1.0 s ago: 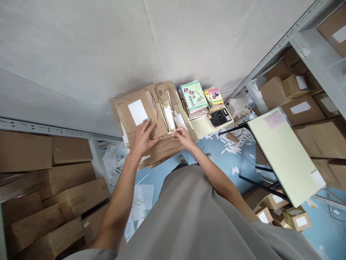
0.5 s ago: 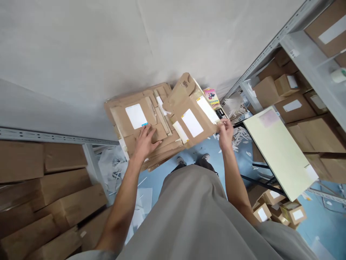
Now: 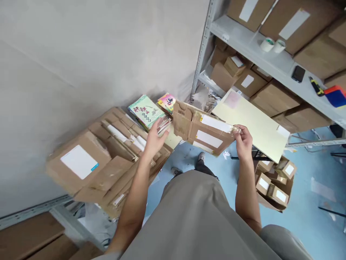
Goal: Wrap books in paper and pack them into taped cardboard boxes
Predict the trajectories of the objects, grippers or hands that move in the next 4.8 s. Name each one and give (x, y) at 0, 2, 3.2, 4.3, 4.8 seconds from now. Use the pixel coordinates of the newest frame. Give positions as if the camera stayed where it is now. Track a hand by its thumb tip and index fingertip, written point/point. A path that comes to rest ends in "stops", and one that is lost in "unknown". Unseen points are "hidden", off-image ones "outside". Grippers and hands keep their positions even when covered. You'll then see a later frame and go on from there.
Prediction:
small cardboard box with white labels: (204, 129) (246, 123) (244, 124) stops
left hand: (168, 130)/(162, 118) (256, 104)/(257, 103) (261, 104)/(251, 106) (253, 109)/(252, 99) (254, 108)/(253, 106)
right hand: (234, 129)/(232, 128) (273, 124)/(270, 125) (278, 115)/(269, 118) (275, 116)/(275, 117) (274, 118)/(270, 119)

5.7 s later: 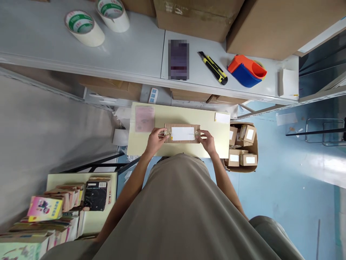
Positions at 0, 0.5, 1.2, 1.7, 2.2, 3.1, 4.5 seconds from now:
small cardboard box with white labels: (182, 134) (182, 135) (182, 133) (182, 133) (182, 133) (182, 133) (175, 131)
orange and blue tape dispenser: (247, 71) (247, 71) (244, 72) (244, 76) (189, 132) (168, 148) (165, 137)
left hand: (169, 135)/(167, 131) (168, 135)/(165, 131) (232, 97)/(234, 95) (216, 117)/(217, 114) (184, 145)/(179, 142) (159, 140)/(160, 141) (168, 132)/(168, 134)
right hand: (196, 135)/(196, 132) (197, 136)/(197, 132) (243, 81)/(250, 66) (238, 90)/(242, 85) (185, 143)/(188, 136) (166, 158)/(178, 151) (161, 138)/(178, 139)

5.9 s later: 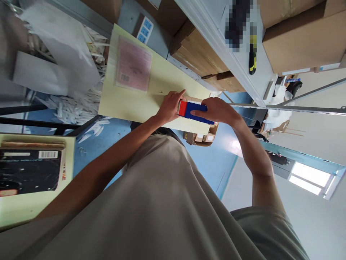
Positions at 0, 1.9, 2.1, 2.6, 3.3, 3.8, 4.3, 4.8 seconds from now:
small cardboard box with white labels: (183, 105) (185, 105) (184, 107) (186, 106) (186, 104) (182, 105) (211, 108) (211, 108)
orange and blue tape dispenser: (195, 111) (214, 114) (222, 115) (213, 113) (211, 110) (215, 110) (260, 71) (261, 63)
left hand: (188, 112)/(187, 91) (180, 97)/(176, 108) (175, 98)/(173, 111) (177, 100)/(178, 110) (177, 99)/(178, 109) (179, 97)/(168, 93) (262, 100)/(272, 88) (224, 100)/(223, 88)
right hand: (190, 112)/(203, 116) (215, 113)/(216, 115) (223, 115)/(226, 118) (213, 113)/(214, 113) (211, 113)/(211, 112) (217, 113)/(218, 113) (258, 86)/(257, 78) (256, 79)/(259, 68)

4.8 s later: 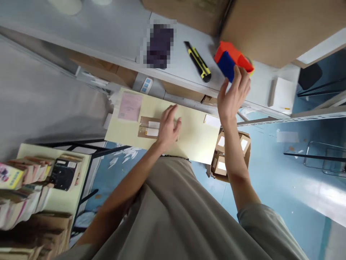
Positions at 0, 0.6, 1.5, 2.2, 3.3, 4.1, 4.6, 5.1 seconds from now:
small cardboard box with white labels: (157, 129) (160, 129) (164, 119) (164, 126) (166, 129) (168, 128) (173, 131) (173, 131)
left hand: (179, 118)/(177, 105) (151, 129)/(146, 127) (142, 136)/(146, 132) (146, 119)/(146, 118) (151, 136)/(146, 127) (136, 125)/(137, 120) (125, 118)/(125, 114) unknown
right hand: (224, 83)/(229, 70) (173, 133)/(180, 125) (179, 141)/(178, 136) (179, 129)/(181, 126) (185, 131)/(183, 134) (165, 123)/(173, 114) (135, 111)/(139, 113) (125, 115)/(127, 114)

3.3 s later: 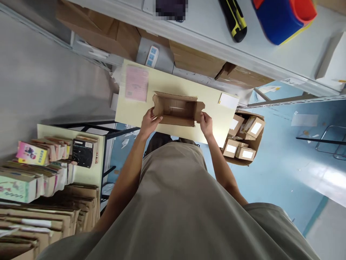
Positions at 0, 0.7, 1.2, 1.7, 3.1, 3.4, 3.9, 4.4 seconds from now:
small cardboard box with white labels: (177, 110) (180, 108) (185, 112) (185, 112) (179, 106) stops
thin pink book: (137, 83) (137, 83) (138, 85) (132, 82) (183, 104) (184, 108) (183, 108) (177, 107)
left hand: (162, 117)/(156, 106) (146, 104)/(146, 98) (132, 97)/(131, 92) unknown
right hand: (201, 111)/(196, 115) (182, 101)/(189, 90) (142, 88)/(146, 91) (132, 93)/(134, 92) (196, 113)/(198, 104) (198, 112)/(197, 104) (207, 110)/(205, 106) (198, 111)/(197, 105)

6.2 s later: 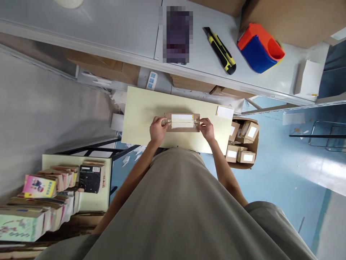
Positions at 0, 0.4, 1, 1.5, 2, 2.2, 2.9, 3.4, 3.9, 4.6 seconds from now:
orange and blue tape dispenser: (261, 48) (261, 48) (261, 48) (256, 50) (248, 73) (215, 112) (191, 127) (174, 134) (160, 141) (171, 140)
left hand: (169, 123)/(168, 120) (171, 121)/(166, 120) (170, 119)/(163, 113) (241, 78)/(244, 71) (217, 114)/(220, 111) (204, 127)/(202, 122) (184, 140)/(183, 136) (152, 136)/(152, 126) (130, 139)/(140, 131) (145, 129)/(152, 131)
right hand: (196, 123)/(196, 122) (196, 122)/(197, 121) (198, 121)/(198, 120) (258, 53)/(258, 48) (240, 90)/(236, 85) (211, 125)/(214, 122) (184, 135)/(189, 134) (170, 145)/(181, 136) (158, 153)/(167, 141) (155, 145)/(175, 145)

